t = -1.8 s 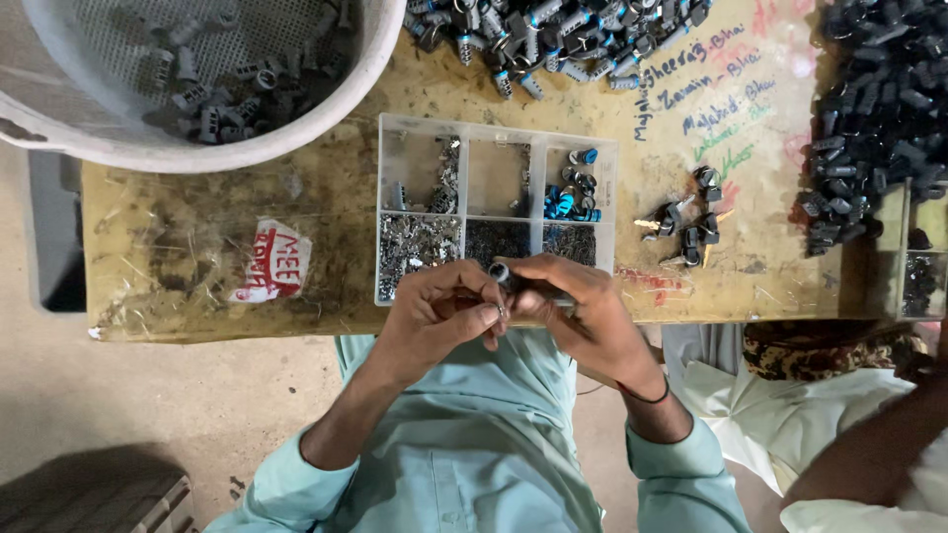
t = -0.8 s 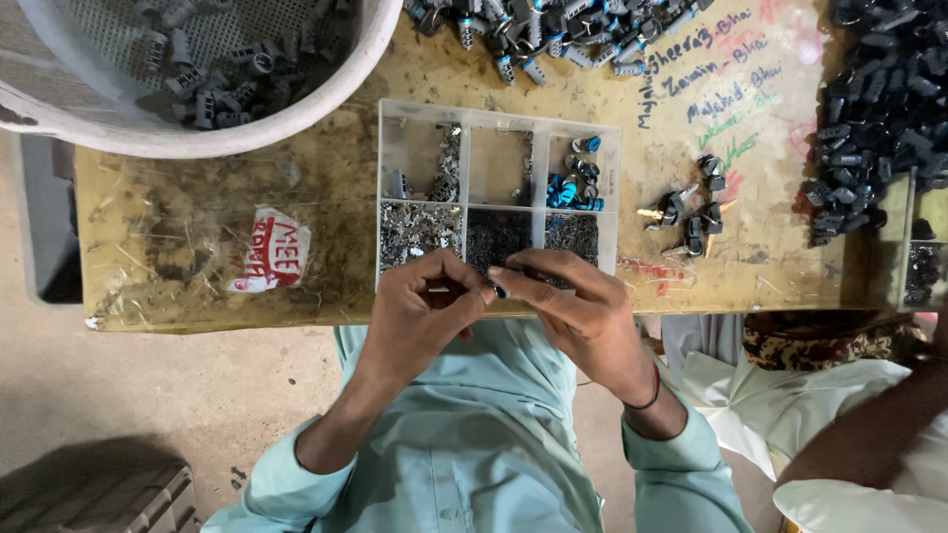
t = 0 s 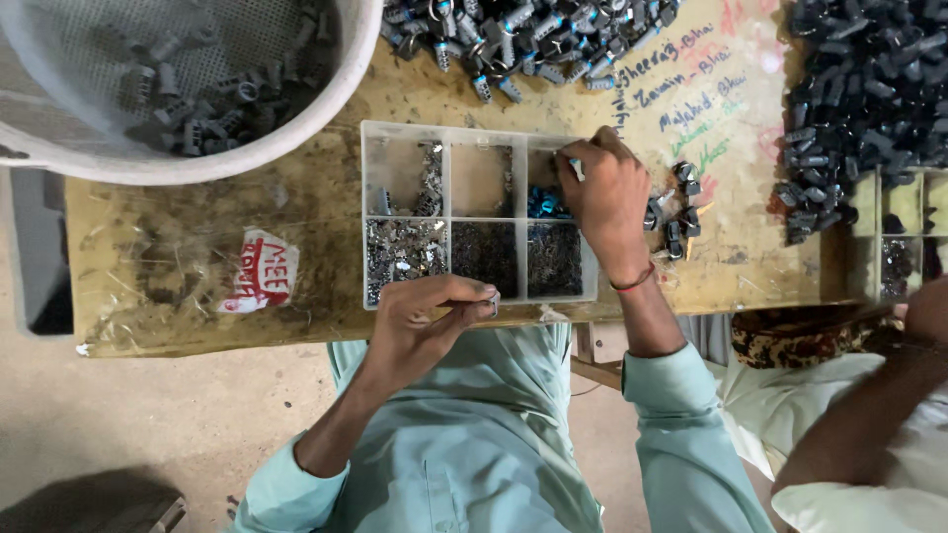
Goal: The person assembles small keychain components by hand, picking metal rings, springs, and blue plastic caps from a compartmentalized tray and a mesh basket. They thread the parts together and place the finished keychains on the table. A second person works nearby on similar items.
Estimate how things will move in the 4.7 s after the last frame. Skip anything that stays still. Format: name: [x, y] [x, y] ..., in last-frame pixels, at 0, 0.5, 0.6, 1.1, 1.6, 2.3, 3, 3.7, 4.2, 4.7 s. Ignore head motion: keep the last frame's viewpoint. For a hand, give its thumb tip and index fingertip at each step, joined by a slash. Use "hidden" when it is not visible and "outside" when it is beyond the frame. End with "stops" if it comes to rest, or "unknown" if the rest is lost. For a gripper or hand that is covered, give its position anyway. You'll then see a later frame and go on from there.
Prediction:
grey lock cylinder: [487, 302] [491, 298] [489, 297] [492, 294] [489, 292] [485, 289] [486, 291] [500, 303] [600, 249] [699, 196]
blue cap: hidden hidden [569, 186] [501, 288] [499, 288] [495, 288] [497, 290] [509, 302] [604, 253] [697, 206]
black-headed keys on ring: [653, 213] [653, 213] [653, 213] [653, 213] [653, 213] [643, 216] [622, 210] [537, 301] [545, 306] [685, 222]
left hand: [483, 304]/[486, 294] [487, 304]/[486, 298] [482, 302]/[483, 297] [475, 319]/[488, 307] [509, 324]/[519, 298] [485, 300]/[493, 275] [486, 302]/[495, 278] [495, 315]/[510, 285] [492, 338]/[518, 302] [457, 279]/[461, 248]
right hand: [561, 157]/[564, 150] [583, 166]/[577, 152] [578, 179]/[562, 172] [506, 291]/[509, 284] [527, 324]/[524, 289] [648, 225]/[659, 195] [617, 237]/[613, 209] [547, 308]/[548, 279] [559, 329]/[538, 270] [656, 236]/[680, 195]

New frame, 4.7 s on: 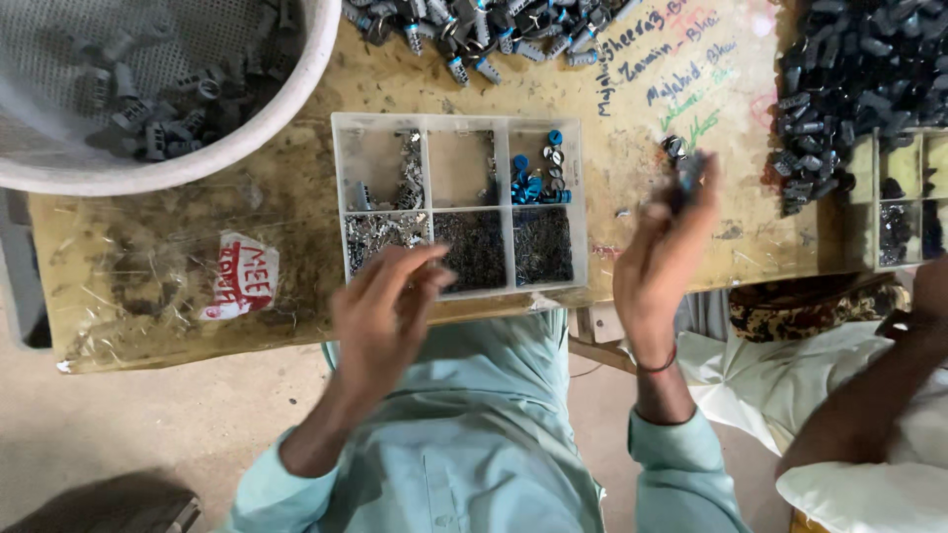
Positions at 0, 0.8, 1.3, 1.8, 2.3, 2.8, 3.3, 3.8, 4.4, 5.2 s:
grey lock cylinder: [687, 172] [614, 172] stops
blue cap: [686, 182] [618, 182] stops
black-headed keys on ring: [674, 200] [626, 203] stops
small metal plate: hidden [417, 261] [486, 270] [472, 277] [425, 277] [494, 292] [496, 299] [498, 298] [490, 293] [480, 279]
left hand: [442, 271]/[443, 239] [415, 270]/[409, 254] [472, 273]/[481, 258] [460, 280]/[467, 266] [421, 281]/[422, 262] [480, 296]/[488, 277] [479, 304]/[492, 288] [479, 303]/[492, 287] [480, 300]/[482, 280] [479, 285]/[481, 278]
right hand: [645, 215]/[669, 171] [474, 256]/[468, 241] [499, 277]/[495, 270] [502, 285]/[496, 278] [497, 281]/[498, 274] [503, 293]/[502, 286] [501, 305]/[499, 299] [504, 304]/[503, 296] [498, 305]/[504, 287] [552, 248]/[564, 231]

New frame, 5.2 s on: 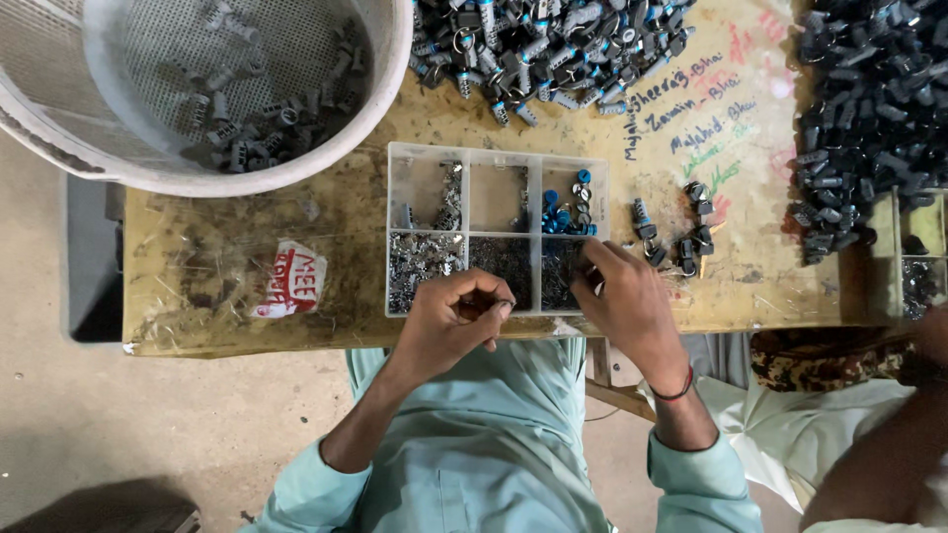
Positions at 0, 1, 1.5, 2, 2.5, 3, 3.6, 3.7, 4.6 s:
grey lock cylinder: hidden hidden hidden hidden [454, 197] [488, 293] [496, 308] [494, 311] [494, 324]
small metal plate: [508, 303] [517, 307] [519, 307] [497, 321] [480, 298] [469, 304] [483, 307] [485, 310] hidden
left hand: [506, 309]/[509, 303] [506, 306]/[516, 307] [506, 310]/[510, 308] [489, 326]/[492, 326] [477, 302]/[477, 300] [462, 305]/[465, 305] [477, 310]/[472, 318] [477, 314]/[470, 323] [476, 322]/[472, 328]
right hand: [577, 280]/[590, 264] [527, 319]/[533, 307] [525, 311]/[549, 290] [513, 341]/[508, 296] [456, 212]/[463, 199] [489, 309]/[481, 278] [526, 309]/[493, 292] [522, 317]/[492, 298] [524, 330]/[495, 314]

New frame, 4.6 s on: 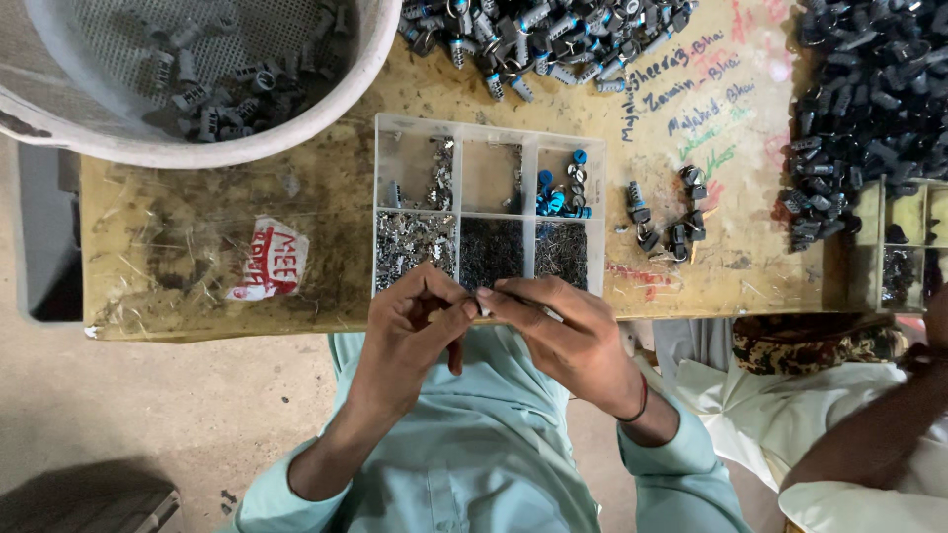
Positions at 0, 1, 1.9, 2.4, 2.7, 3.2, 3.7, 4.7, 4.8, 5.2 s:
grey lock cylinder: [634, 194] [634, 194] [634, 194] [634, 194] [634, 194] [634, 194] [634, 194] [634, 194] [634, 194] [656, 244]
black-headed keys on ring: [643, 225] [643, 225] [643, 225] [643, 225] [643, 225] [643, 225] [643, 225] [643, 225] [643, 225] [651, 268]
grey lock cylinder: [486, 308] [486, 306] [491, 319] [495, 319] [496, 319] [493, 320] [499, 320] [498, 329] [490, 325] [519, 315]
black-headed keys on ring: [677, 241] [677, 241] [677, 241] [677, 241] [677, 241] [677, 241] [677, 241] [677, 241] [676, 246] [673, 263]
left hand: [467, 305]/[463, 311] [489, 317]/[478, 299] [483, 333]/[491, 320] [491, 338]/[494, 324] [492, 339]/[494, 325] [480, 340]/[482, 333] [491, 339]/[492, 331] [506, 343]/[510, 311] [499, 334]/[502, 308] [524, 328]/[533, 297]
right hand: [516, 314]/[488, 298] [547, 288]/[528, 248] [530, 330]/[521, 304] [527, 337]/[522, 317] [525, 337]/[521, 319] [527, 328]/[517, 313] [532, 330]/[529, 300] [534, 340]/[553, 318] [622, 258]/[623, 242] [652, 263]/[660, 248]

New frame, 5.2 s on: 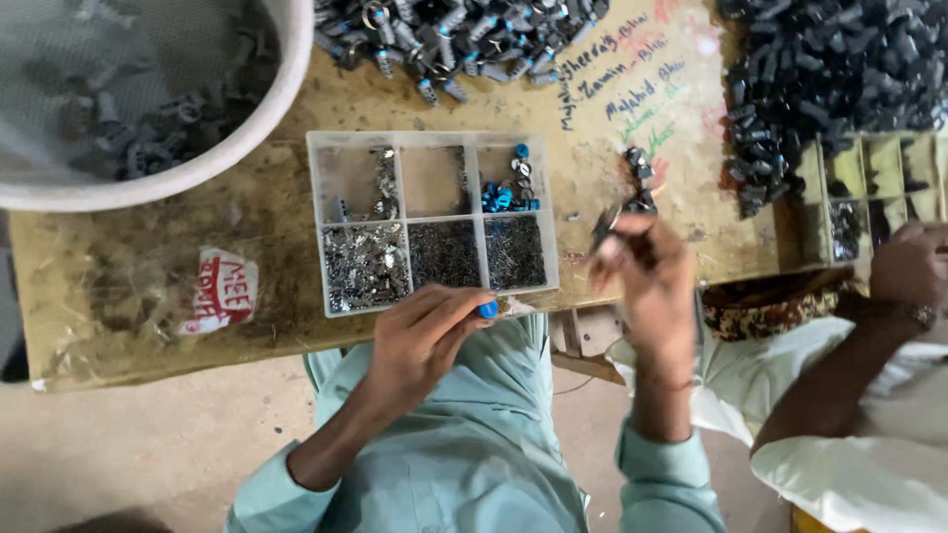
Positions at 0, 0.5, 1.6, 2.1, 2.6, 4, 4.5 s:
black-headed keys on ring: [622, 241] [464, 290] hidden hidden hidden hidden hidden
small metal plate: hidden hidden hidden [428, 268] [451, 268] [442, 277] [445, 280]
left hand: [484, 323]/[487, 291] [473, 328]/[466, 305] [381, 280]/[375, 264] [423, 274]/[425, 262] [441, 273]/[441, 260] [437, 282]/[441, 278] [441, 285]/[442, 277]
right hand: [605, 244]/[610, 228] [485, 346]/[492, 303] [466, 280]/[452, 244] [462, 260]/[459, 248] [462, 269]/[461, 257] [513, 262]/[522, 251] [513, 258]/[513, 249]

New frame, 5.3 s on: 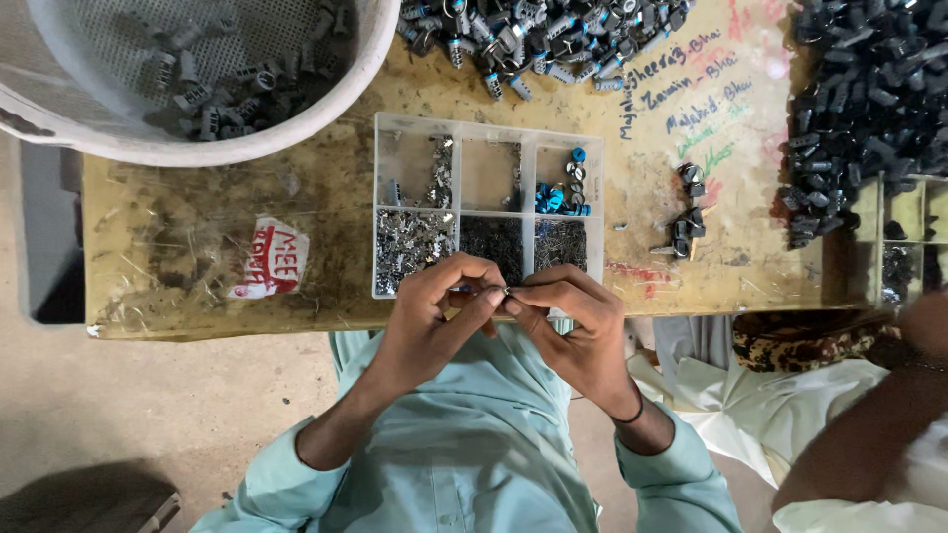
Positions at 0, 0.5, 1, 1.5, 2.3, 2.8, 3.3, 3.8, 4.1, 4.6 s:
small metal plate: [505, 292] [505, 287] [503, 290] [501, 295] [497, 301] [485, 308] [473, 300] [473, 310] [464, 298] [458, 280]
left hand: [494, 296]/[498, 284] [493, 292]/[497, 283] [492, 296]/[496, 284] [490, 297]/[493, 290] [486, 307]/[488, 298] [483, 316]/[482, 313] [469, 310]/[472, 308] [465, 314]/[469, 314] [459, 299]/[462, 301] [453, 284]/[457, 282]
right hand: [511, 305]/[519, 294] [513, 301]/[519, 289] [510, 302]/[517, 290] [504, 307]/[517, 298] [496, 313]/[517, 289] [493, 326]/[498, 311] [485, 319]/[488, 304] [484, 326]/[483, 303] [472, 192]/[467, 181] [448, 200]/[430, 150]

